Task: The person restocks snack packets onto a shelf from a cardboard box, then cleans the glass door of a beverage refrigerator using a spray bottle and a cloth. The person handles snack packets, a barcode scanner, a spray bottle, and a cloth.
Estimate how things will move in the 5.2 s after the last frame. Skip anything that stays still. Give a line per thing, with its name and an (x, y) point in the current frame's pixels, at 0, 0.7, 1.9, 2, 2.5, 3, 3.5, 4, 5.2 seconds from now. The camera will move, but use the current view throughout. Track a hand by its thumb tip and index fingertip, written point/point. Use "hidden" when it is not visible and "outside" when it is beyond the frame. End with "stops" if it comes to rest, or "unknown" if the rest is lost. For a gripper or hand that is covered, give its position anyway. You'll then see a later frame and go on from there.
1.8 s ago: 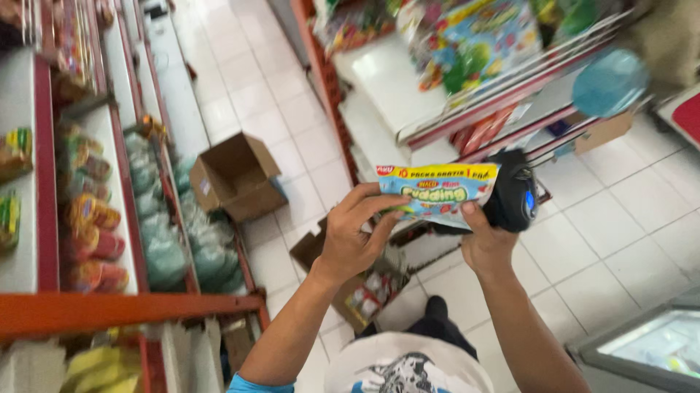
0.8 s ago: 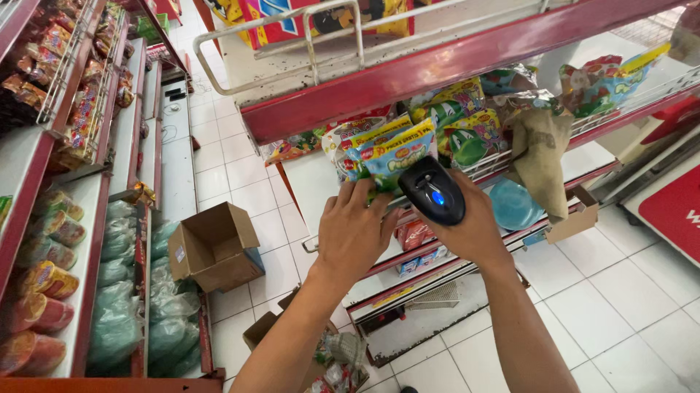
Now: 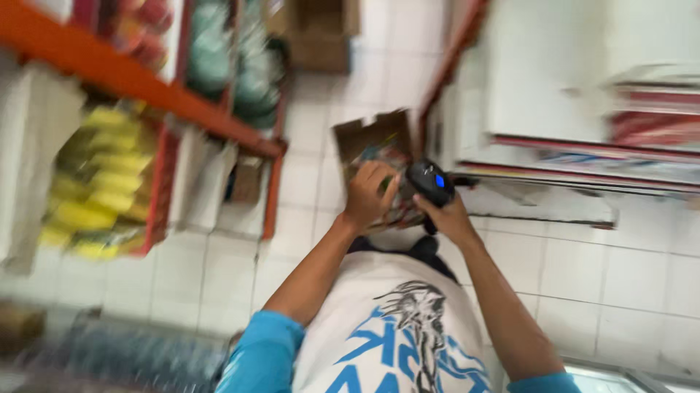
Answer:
black barcode scanner: (430, 183) (360, 180) (630, 226) (630, 226) hidden hidden hidden hidden hidden
left hand: (397, 181)/(396, 175) (365, 213)/(366, 199) outside outside outside outside outside outside outside
right hand: (416, 198)/(419, 184) (375, 194)/(378, 192) outside outside outside outside outside outside outside

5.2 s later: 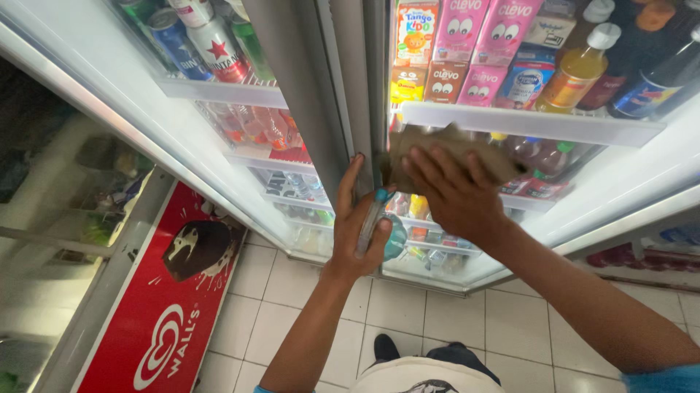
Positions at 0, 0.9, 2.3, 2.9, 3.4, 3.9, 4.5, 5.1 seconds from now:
olive-brown cleaning cloth: (448, 156) outside outside outside outside outside (512, 109) outside
blue spray bottle: (385, 229) (409, 147) (643, 169) (659, 196) (460, 193) (416, 220) (407, 221) (516, 220)
left hand: (386, 218)/(389, 190) (446, 138)/(425, 102) (694, 174)/(677, 131) (699, 187)/(674, 149) (440, 194)/(435, 158) (407, 197)/(409, 175) (397, 199)/(399, 177) (510, 171)/(510, 143)
right hand: (422, 183)/(407, 157) (433, 36)/outside outside outside (440, 93)/(461, 9) (437, 91)/(419, 26) (473, 144)/(463, 107) (636, 143)/(661, 98)

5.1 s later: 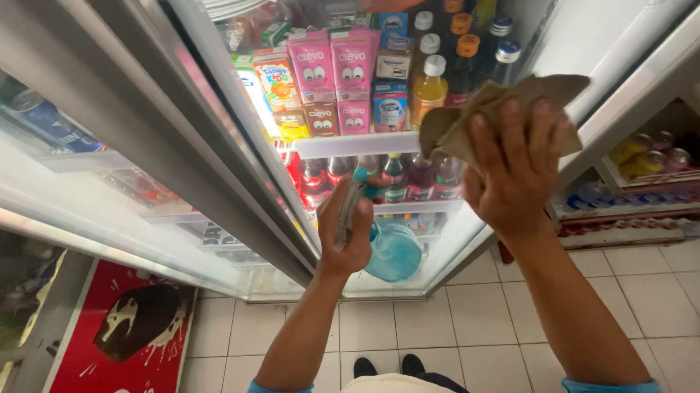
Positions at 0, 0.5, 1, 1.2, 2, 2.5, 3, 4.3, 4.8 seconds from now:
olive-brown cleaning cloth: (503, 118) (563, 178) (302, 154) (343, 199) (365, 207) (350, 194) (490, 212) (315, 203) (515, 174)
blue spray bottle: (384, 243) (444, 257) (296, 263) (293, 267) (315, 276) (351, 270) (421, 262) (331, 292) (415, 274)
left hand: (367, 202)/(366, 176) (475, 205)/(467, 197) (267, 258)/(270, 227) (275, 252)/(279, 228) (291, 262)/(295, 243) (333, 273)/(336, 246) (428, 249)/(424, 231) (311, 277)/(300, 250) (411, 259)/(410, 244)
right hand: (471, 155)/(473, 118) (541, 209)/(566, 171) (275, 201)/(266, 160) (328, 220)/(314, 200) (362, 217)/(338, 204) (343, 209)/(316, 198) (463, 223)/(487, 202) (301, 227)/(286, 206) (477, 206)/(498, 182)

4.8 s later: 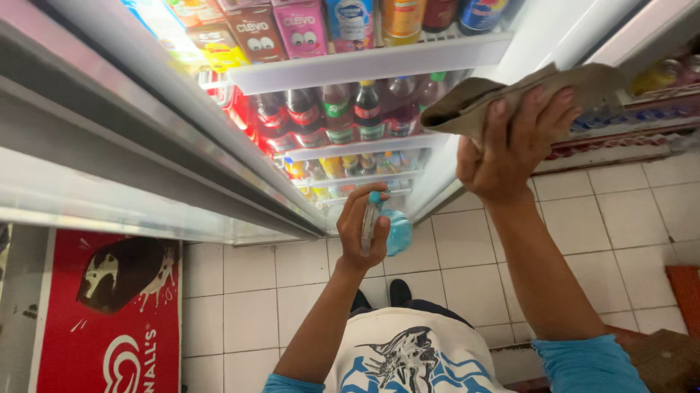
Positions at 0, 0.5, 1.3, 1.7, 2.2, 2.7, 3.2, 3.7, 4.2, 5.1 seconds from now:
olive-brown cleaning cloth: (514, 100) (488, 183) (293, 181) (350, 179) (392, 183) (435, 196) (355, 198) (334, 210) (313, 192) (419, 203)
blue spray bottle: (389, 229) (424, 235) (282, 259) (285, 258) (331, 246) (376, 240) (326, 255) (290, 262) (291, 262) (362, 255)
left hand: (384, 214)/(385, 194) (440, 200)/(436, 196) (257, 248)/(259, 227) (271, 235)/(278, 222) (333, 237)/(334, 222) (385, 229)/(383, 213) (319, 235)/(320, 220) (276, 242)/(276, 226) (270, 248)/(265, 219) (361, 234)/(360, 223)
right hand: (465, 143)/(492, 113) (485, 200)/(497, 177) (278, 209)/(263, 187) (335, 201)/(331, 180) (376, 193)/(374, 181) (412, 202)/(445, 189) (328, 224)/(332, 194) (325, 233)/(315, 217) (295, 219)/(281, 199) (393, 224)/(415, 199)

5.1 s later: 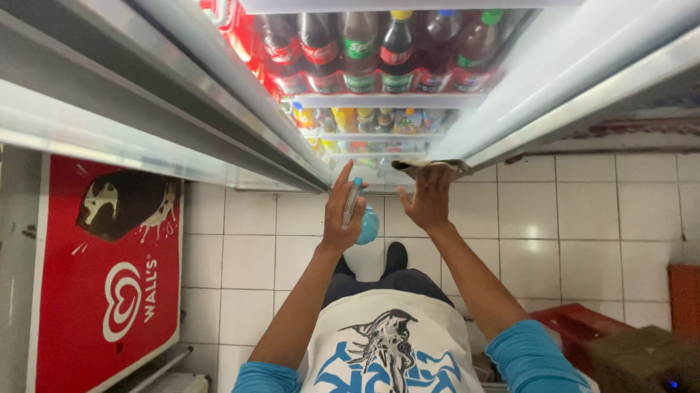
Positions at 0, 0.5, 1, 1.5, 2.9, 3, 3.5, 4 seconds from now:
olive-brown cleaning cloth: (432, 168) (330, 148) (346, 166) (462, 170) (453, 169) (449, 170) (317, 194) (152, 203)
blue spray bottle: (362, 218) (296, 223) (331, 218) (396, 210) (414, 207) (409, 210) (312, 252) (146, 247)
left hand: (365, 196)/(364, 183) (282, 206)/(264, 181) (325, 202)/(322, 187) (406, 185)/(404, 184) (421, 202)/(419, 177) (417, 204)/(416, 180) (303, 233)/(294, 215) (116, 222)/(126, 210)
right hand: (400, 187)/(429, 163) (296, 180)/(303, 147) (351, 181)/(331, 171) (460, 192)/(441, 175) (452, 180)/(428, 172) (447, 184)/(428, 174) (334, 203)/(313, 195) (157, 207)/(144, 186)

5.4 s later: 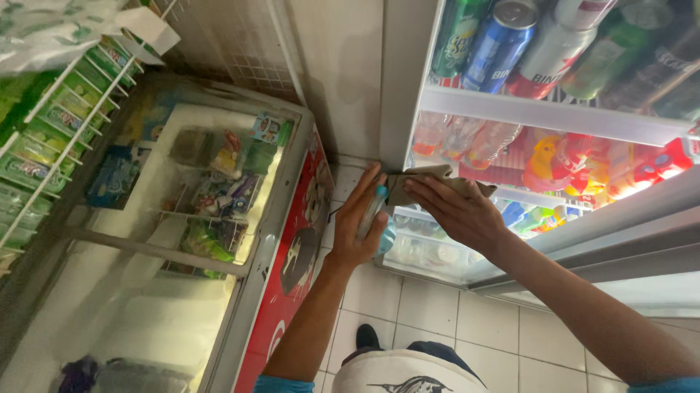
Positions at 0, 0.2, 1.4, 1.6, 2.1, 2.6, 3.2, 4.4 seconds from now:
olive-brown cleaning cloth: (435, 183) (470, 123) outside outside outside outside outside outside
blue spray bottle: (378, 226) (386, 204) (541, 148) (598, 178) outside (561, 174) (436, 176) (631, 228)
left hand: (387, 211)/(383, 177) (399, 197)/(399, 150) (559, 127)/(555, 96) (638, 156)/(622, 128) outside (545, 153)/(545, 134) (439, 154)/(445, 131) (667, 218)/(652, 189)
right hand: (435, 204)/(409, 185) (453, 156)/(431, 127) (664, 12)/outside outside outside (609, 23)/outside (568, 48)/outside outside

